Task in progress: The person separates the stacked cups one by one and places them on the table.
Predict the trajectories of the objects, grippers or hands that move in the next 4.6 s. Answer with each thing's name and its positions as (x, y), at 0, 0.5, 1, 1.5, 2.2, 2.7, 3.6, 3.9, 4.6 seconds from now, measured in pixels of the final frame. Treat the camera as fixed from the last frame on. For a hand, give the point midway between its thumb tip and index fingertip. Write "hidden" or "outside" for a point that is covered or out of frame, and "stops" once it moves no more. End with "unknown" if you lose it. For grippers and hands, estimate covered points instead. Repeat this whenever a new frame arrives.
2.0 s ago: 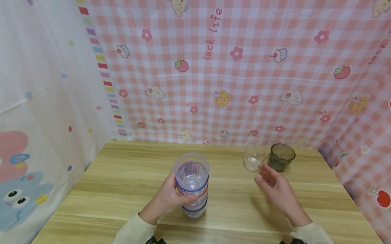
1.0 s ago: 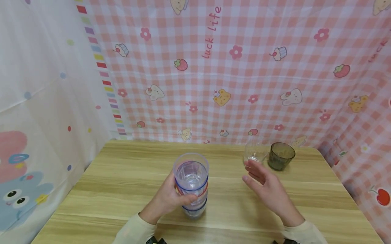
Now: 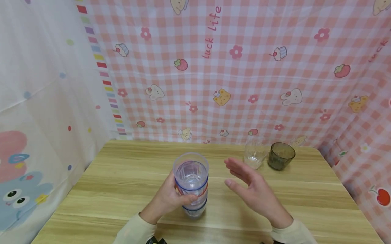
clear plastic cup: (192, 173) (192, 173) (192, 173) (192, 173) (191, 173) (192, 171) (199, 158) (204, 157) (224, 157)
right hand: (224, 167) (216, 167) (207, 168) (199, 168) (194, 168) (194, 166) (203, 154) (209, 153) (226, 152)

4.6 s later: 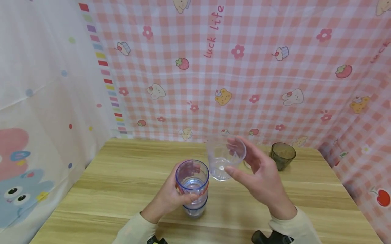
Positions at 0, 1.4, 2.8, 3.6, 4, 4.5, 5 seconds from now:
clear plastic cup: (225, 157) (231, 172) (231, 167) (229, 158) stops
right hand: (227, 151) (231, 166) (232, 163) (228, 158) (229, 158) (234, 160) (236, 165)

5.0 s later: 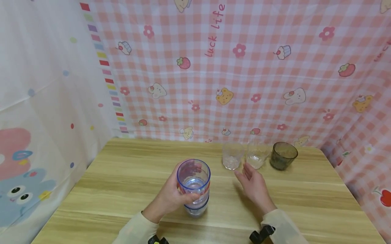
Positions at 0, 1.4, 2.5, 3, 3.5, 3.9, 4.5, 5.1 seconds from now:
right hand: (238, 165) (227, 172) (214, 172) (207, 173) (201, 174) (199, 173) stops

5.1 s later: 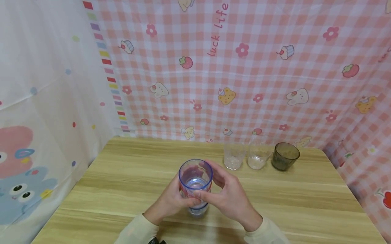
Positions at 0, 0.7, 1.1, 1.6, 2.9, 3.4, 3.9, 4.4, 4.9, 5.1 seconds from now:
blue-rimmed plastic cup: (196, 179) (198, 174) (200, 166) (209, 162) (224, 168) (219, 174) (217, 177) (216, 174) (214, 165) (213, 163)
right hand: (199, 173) (200, 168) (203, 161) (212, 156) (224, 161) (220, 166) (219, 169) (217, 167) (214, 165) (213, 164)

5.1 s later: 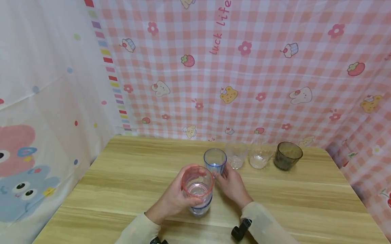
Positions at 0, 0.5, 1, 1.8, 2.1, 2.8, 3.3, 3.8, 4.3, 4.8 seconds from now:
blue-rimmed plastic cup: (215, 162) (214, 158) (212, 154) stops
right hand: (215, 163) (215, 159) (214, 157) (217, 162) (217, 163) (217, 167) (219, 170) (218, 173) (213, 176) (205, 179)

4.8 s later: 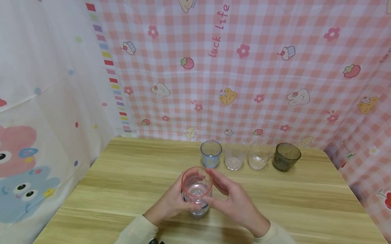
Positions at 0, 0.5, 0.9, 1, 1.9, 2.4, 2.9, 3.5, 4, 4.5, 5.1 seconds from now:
pink plastic cup: (197, 185) (197, 185) (197, 185) (198, 184) (207, 173) (219, 171) (231, 171) (245, 176) (260, 178) (272, 178) (285, 181)
right hand: (204, 180) (201, 179) (200, 179) (200, 179) (211, 168) (222, 166) (232, 166) (245, 169) (260, 171) (273, 171) (286, 173)

